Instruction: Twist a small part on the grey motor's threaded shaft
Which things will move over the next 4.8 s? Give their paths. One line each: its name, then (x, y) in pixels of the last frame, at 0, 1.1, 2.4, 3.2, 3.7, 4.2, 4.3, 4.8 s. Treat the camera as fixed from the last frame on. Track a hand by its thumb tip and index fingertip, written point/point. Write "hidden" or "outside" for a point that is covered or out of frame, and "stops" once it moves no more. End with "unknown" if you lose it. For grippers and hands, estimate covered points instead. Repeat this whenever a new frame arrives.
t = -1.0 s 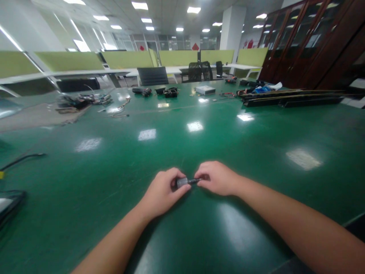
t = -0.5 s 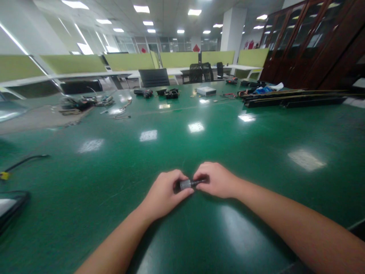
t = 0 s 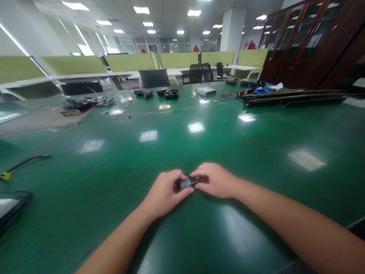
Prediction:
small dark shaft nut: (196, 181) (202, 181) (196, 181) (196, 184) (198, 183) (204, 182) (206, 183) (211, 180)
right hand: (196, 186)/(191, 181) (202, 186)/(199, 184) (197, 186)/(194, 184) (196, 189)/(193, 186) (199, 188)/(196, 186) (206, 187)/(203, 185) (208, 186)/(204, 184) (213, 185)/(209, 182)

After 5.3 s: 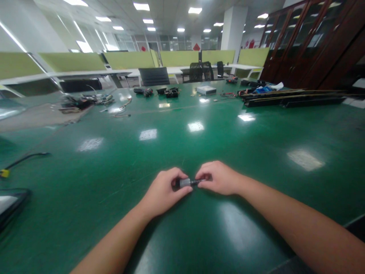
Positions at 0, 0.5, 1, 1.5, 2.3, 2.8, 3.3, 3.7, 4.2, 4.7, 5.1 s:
small dark shaft nut: (199, 180) (196, 182) (195, 183) (195, 183) (200, 182) (212, 177) (204, 179) (195, 183) (196, 183) stops
right hand: (200, 186)/(197, 183) (197, 187)/(193, 185) (196, 188)/(193, 185) (196, 187)/(193, 184) (201, 187)/(198, 184) (214, 181)/(211, 179) (204, 185)/(202, 182) (195, 187)/(193, 185) (198, 189)/(194, 186) stops

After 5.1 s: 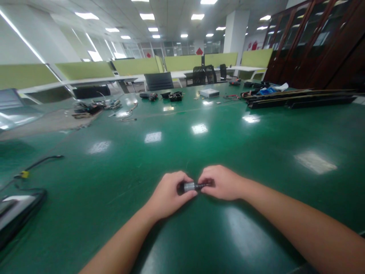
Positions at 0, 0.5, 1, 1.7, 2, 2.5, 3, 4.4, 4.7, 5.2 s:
small dark shaft nut: (202, 186) (204, 185) (207, 185) (215, 180) (212, 182) (199, 186) (200, 185) (205, 185) (208, 184) (213, 182)
right hand: (204, 190)/(200, 188) (205, 192)/(203, 187) (208, 189)/(207, 186) (216, 185)/(215, 183) (213, 187)/(211, 185) (200, 191)/(197, 188) (201, 190)/(198, 189) (206, 190)/(205, 187) (209, 189)/(207, 187) (214, 187)/(212, 184)

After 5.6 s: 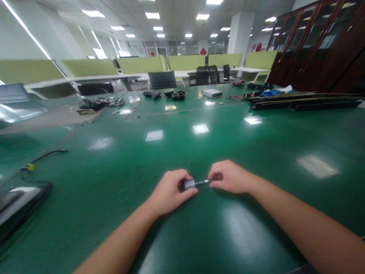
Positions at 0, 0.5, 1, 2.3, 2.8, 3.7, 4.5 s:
small dark shaft nut: (211, 180) (202, 182) (202, 182) (205, 183) (207, 183) (214, 180) (202, 182)
right hand: (212, 185)/(211, 183) (202, 189)/(198, 186) (203, 188)/(200, 185) (206, 188)/(202, 186) (208, 187)/(205, 185) (216, 184)/(213, 183) (202, 188)/(200, 186)

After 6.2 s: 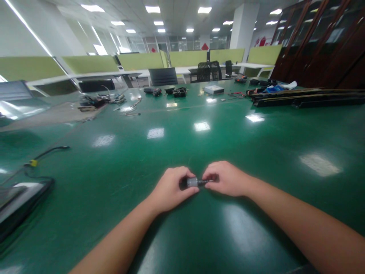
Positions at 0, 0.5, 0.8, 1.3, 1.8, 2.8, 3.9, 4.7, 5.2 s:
small dark shaft nut: (205, 181) (209, 181) (212, 179) (215, 178) (200, 180) (202, 181) (206, 181) (209, 180) (214, 178)
right hand: (207, 185)/(204, 183) (211, 184)/(208, 182) (215, 183)/(211, 181) (217, 182)/(214, 180) (200, 185)/(199, 184) (202, 185)/(200, 184) (207, 185)/(204, 184) (210, 184)/(207, 183) (215, 181)/(211, 180)

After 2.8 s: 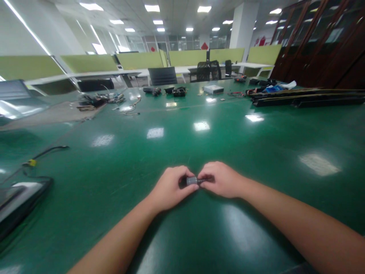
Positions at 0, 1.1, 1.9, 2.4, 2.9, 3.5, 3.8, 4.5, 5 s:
small dark shaft nut: (201, 180) (205, 181) (208, 179) (213, 177) (215, 177) (202, 181) stops
right hand: (201, 185)/(199, 184) (206, 184)/(203, 183) (209, 183)/(206, 182) (214, 180)/(210, 180) (217, 180)/(213, 179) (203, 185)/(200, 183) stops

